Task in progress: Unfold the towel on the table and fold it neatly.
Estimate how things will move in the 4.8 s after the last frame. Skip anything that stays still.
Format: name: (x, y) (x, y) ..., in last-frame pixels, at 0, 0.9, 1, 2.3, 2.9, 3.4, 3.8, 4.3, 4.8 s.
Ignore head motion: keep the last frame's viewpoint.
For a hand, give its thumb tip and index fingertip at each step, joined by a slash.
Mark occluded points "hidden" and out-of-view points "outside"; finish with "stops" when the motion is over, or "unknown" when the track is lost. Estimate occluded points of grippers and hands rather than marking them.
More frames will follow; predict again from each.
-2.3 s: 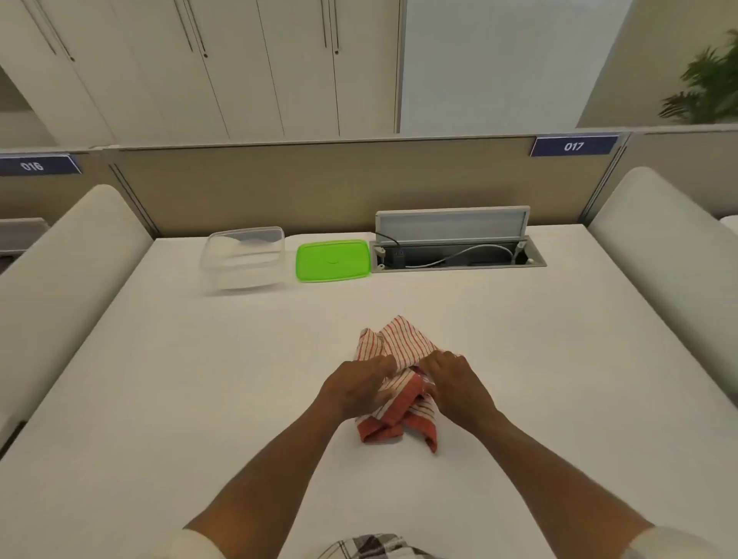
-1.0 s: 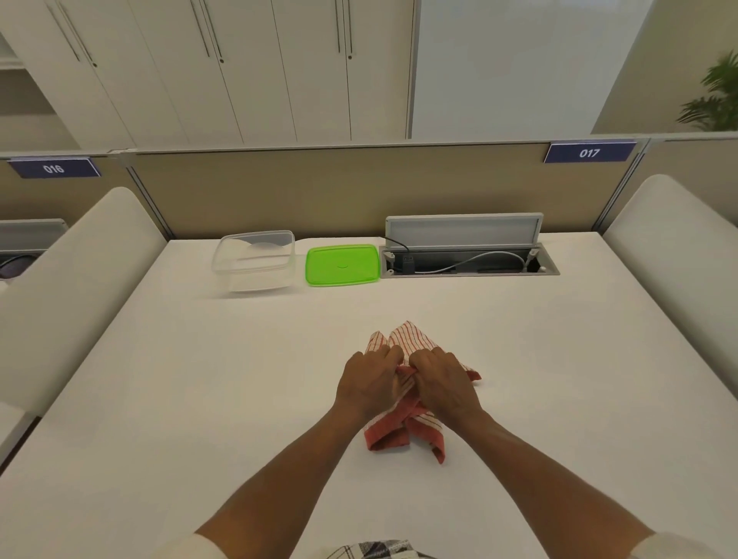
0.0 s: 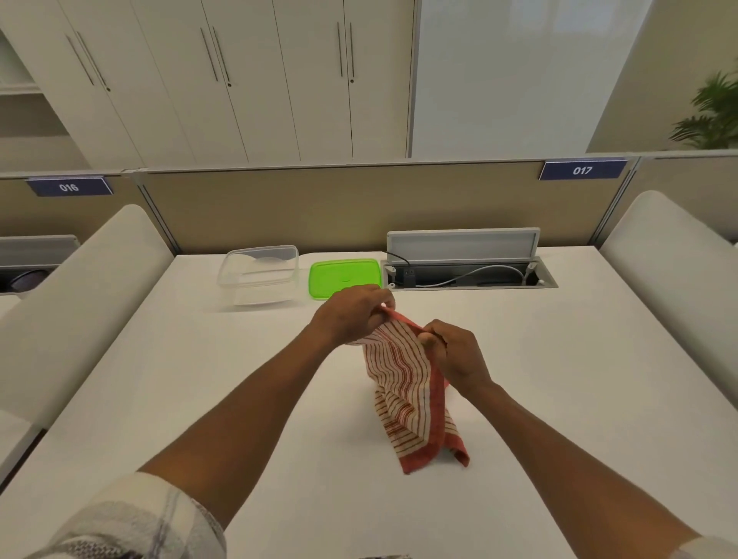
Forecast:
red and white striped towel: (411, 390) (379, 298) (379, 294) (389, 362) (386, 380) (388, 365) stops
left hand: (386, 312)/(390, 305) (329, 181)/(325, 185) (318, 180)/(314, 184) (267, 368)/(275, 365) (276, 342)/(276, 338) (296, 318)/(294, 317) (306, 317)/(306, 318) (318, 315)/(312, 314) (319, 324)/(316, 320)
right hand: (420, 328)/(423, 339) (471, 309)/(468, 310) (483, 286)/(484, 284) (525, 391)/(503, 383) (494, 356)/(501, 356) (482, 324)/(487, 330) (479, 327)/(483, 334) (466, 327)/(476, 326) (294, 396)/(303, 376)

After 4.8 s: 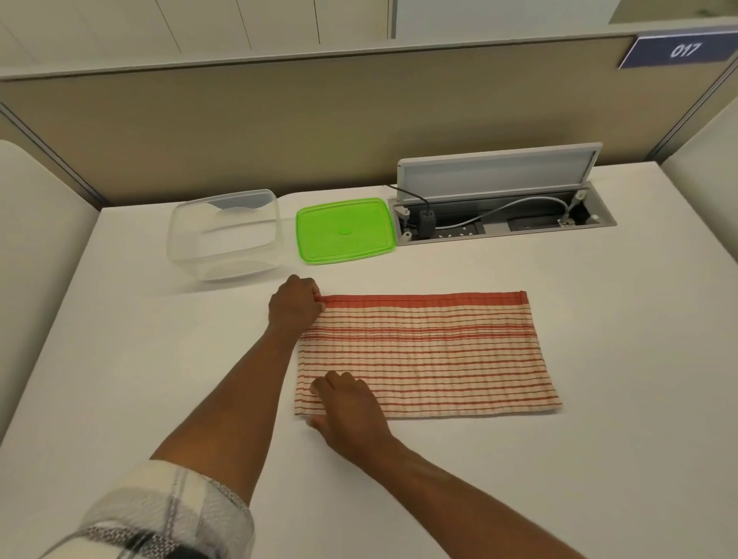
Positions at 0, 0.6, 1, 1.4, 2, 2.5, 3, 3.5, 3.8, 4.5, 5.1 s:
red and white striped towel: (423, 354) (416, 355) (447, 354) (475, 356) (492, 355) (496, 354) (484, 351) (484, 356) (489, 353) (489, 323) (473, 315)
left hand: (322, 305)/(316, 299) (314, 301)/(307, 288) (365, 275)/(354, 252) (453, 270)/(434, 244) (513, 288)/(492, 265) (512, 307)/(504, 283) (467, 398)/(465, 375) (436, 411)/(438, 383) (432, 390)/(430, 386) (433, 300)/(432, 310) (417, 300)/(408, 303)
right hand: (307, 417)/(314, 388) (310, 399)/(311, 392) (400, 381)/(402, 376) (489, 386)/(494, 383) (543, 392)/(543, 396) (551, 403)/(568, 396) (533, 414)/(530, 379) (551, 416)/(538, 390) (553, 398)/(541, 387) (547, 291)/(540, 292) (523, 274)/(523, 275)

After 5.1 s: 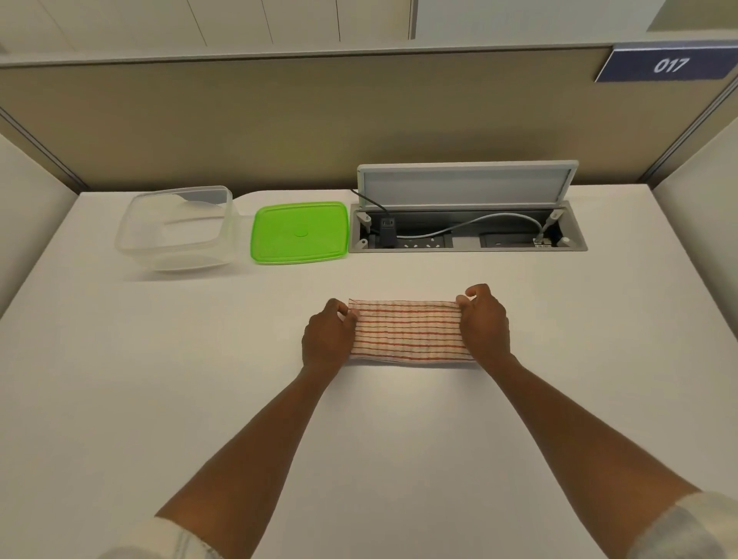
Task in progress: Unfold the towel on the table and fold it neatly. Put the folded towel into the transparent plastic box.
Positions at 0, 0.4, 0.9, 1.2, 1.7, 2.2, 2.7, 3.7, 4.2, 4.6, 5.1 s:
red and white striped towel: (407, 332) (408, 330) (411, 333) (410, 335) (407, 342) (404, 357) (337, 344) (152, 219) (150, 216) (158, 222) (164, 224)
left hand: (350, 311)/(344, 313) (399, 338)/(397, 305) (395, 340)/(381, 303) (362, 320)/(338, 299) (357, 336)/(346, 342) (349, 345)/(348, 349) (280, 337)/(281, 340) (114, 217)/(120, 220) (123, 209)/(125, 216) (134, 214)/(126, 215) (136, 227)/(133, 220)
right hand: (464, 295)/(468, 295) (402, 336)/(405, 305) (430, 338)/(449, 300) (456, 326)/(485, 304) (451, 352)/(478, 341) (447, 368)/(461, 362) (388, 344)/(399, 344) (217, 222)/(221, 224) (201, 208)/(216, 213) (202, 213)/(221, 209) (224, 223)/(228, 220)

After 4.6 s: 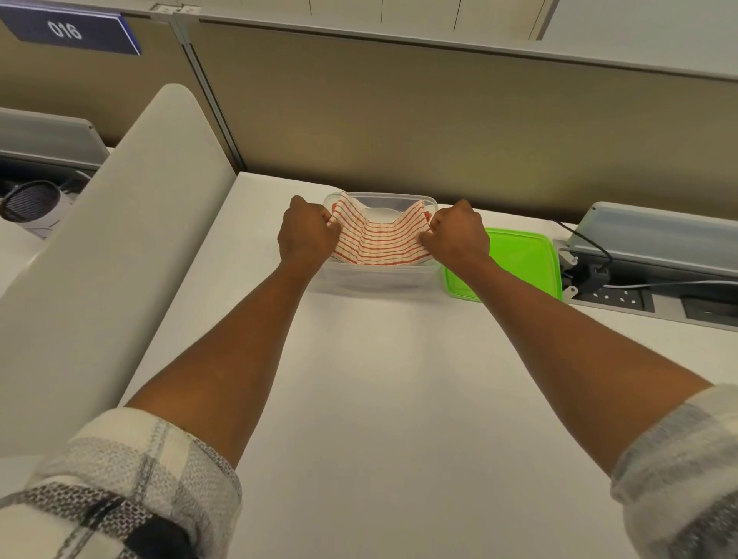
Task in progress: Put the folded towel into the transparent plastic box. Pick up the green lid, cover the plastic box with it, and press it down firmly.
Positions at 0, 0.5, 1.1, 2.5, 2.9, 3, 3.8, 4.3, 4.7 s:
red and white striped towel: (381, 239) (384, 241) (404, 244) (388, 242) stops
green plastic lid: (507, 264) (507, 264) (507, 264) (514, 273) (533, 264) (521, 267) (398, 234) (384, 235) (383, 231)
left hand: (340, 219)/(323, 217) (335, 233)/(328, 223) (381, 235)/(383, 202) (475, 302)/(489, 301) (480, 272)/(494, 265) (476, 251)/(476, 237) (353, 239)/(333, 195) (352, 231)/(325, 201) (348, 224)/(325, 199)
right hand: (423, 233)/(436, 229) (441, 247)/(438, 242) (473, 245)/(464, 231) (592, 322)/(573, 306) (605, 293)/(606, 283) (606, 284)/(608, 281) (469, 231)/(481, 211) (435, 237)/(446, 216) (435, 226)/(442, 208)

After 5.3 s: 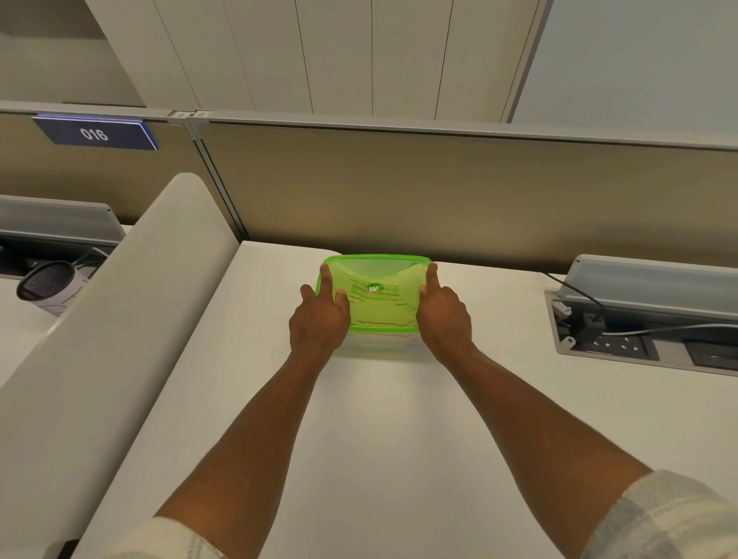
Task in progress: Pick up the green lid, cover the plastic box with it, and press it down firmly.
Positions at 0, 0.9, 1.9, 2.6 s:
left hand: (338, 290)/(321, 265) (338, 290)/(320, 264) (340, 283)/(323, 253) (375, 286)/(368, 255)
right hand: (427, 287)/(435, 263) (431, 292)/(436, 266) (431, 299)/(436, 265) (388, 285)/(400, 259)

